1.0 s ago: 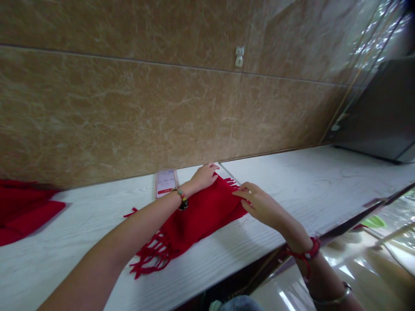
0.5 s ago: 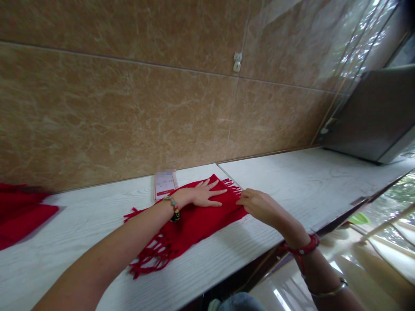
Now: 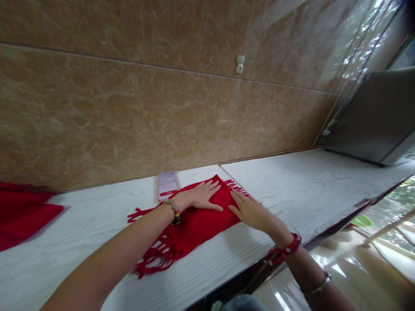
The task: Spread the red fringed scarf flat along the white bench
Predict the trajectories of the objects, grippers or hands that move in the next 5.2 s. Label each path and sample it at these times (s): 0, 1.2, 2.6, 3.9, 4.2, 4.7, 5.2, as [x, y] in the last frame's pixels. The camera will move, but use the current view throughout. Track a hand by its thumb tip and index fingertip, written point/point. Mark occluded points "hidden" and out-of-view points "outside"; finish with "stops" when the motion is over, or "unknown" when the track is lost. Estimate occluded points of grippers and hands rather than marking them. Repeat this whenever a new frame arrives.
red fringed scarf: [195, 219] [195, 212] [212, 211] [209, 206] [207, 207] [206, 205] [208, 203]
left hand: [221, 212]/[220, 187] [163, 205]/[163, 207] [185, 196]/[193, 193] [200, 224]/[206, 217] [202, 227]/[206, 227] [208, 231]/[210, 228] [205, 238]/[208, 234]
right hand: [230, 206]/[228, 193] [175, 257]/[169, 257] [210, 189]/[201, 183] [225, 190]/[226, 193] [199, 186]/[196, 175] [195, 182]/[195, 181] [201, 177]/[202, 176]

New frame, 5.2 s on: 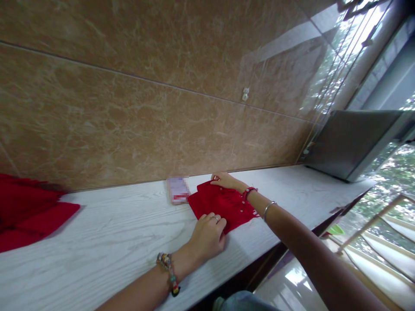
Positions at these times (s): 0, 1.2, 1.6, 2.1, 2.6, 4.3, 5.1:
red fringed scarf: [220, 205] [223, 211] [225, 210] [225, 210] [220, 212] [170, 231] [141, 235]
left hand: [221, 234]/[223, 231] [204, 211]/[205, 201] [208, 206]/[206, 194] [210, 205]/[207, 195] [213, 214]/[208, 196] [132, 213]/[134, 202] [82, 211]/[91, 212]

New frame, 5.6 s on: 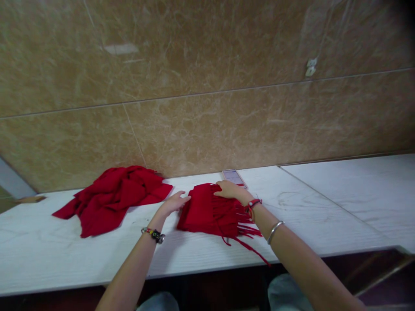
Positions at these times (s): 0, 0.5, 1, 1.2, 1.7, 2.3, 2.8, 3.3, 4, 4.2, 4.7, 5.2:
red fringed scarf: [211, 210] [209, 210] [208, 208] [204, 209] [207, 210] [223, 204] [224, 210] [219, 205] [202, 210] [199, 210] [205, 214] [198, 212]
left hand: [191, 198]/[186, 193] [199, 203]/[193, 194] [199, 203]/[194, 186] [194, 202]/[188, 185] [181, 200]/[177, 184] [210, 189]/[201, 178] [218, 203]/[209, 182] unknown
right hand: [215, 192]/[217, 185] [243, 205]/[237, 200] [244, 202]/[240, 204] [248, 204]/[247, 206] [253, 198]/[250, 197] [245, 188]/[237, 189] [250, 201]/[241, 193] [250, 201]/[247, 203] [243, 200]/[238, 189] [235, 220]/[228, 202] [255, 234]/[240, 219] [266, 200]/[261, 191]

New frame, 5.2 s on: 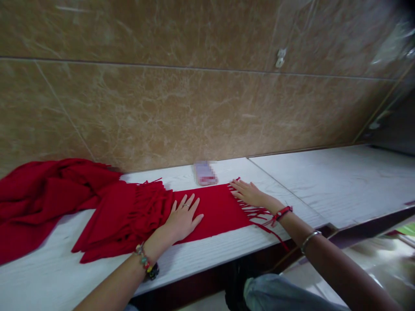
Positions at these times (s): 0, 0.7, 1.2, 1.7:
left hand: [202, 216]/[198, 200] [201, 214]/[198, 200] [204, 213]/[201, 200] [221, 209]/[218, 196]
right hand: [234, 194]/[229, 185] [257, 205]/[239, 192] [266, 201]/[249, 187] [254, 185]/[248, 187]

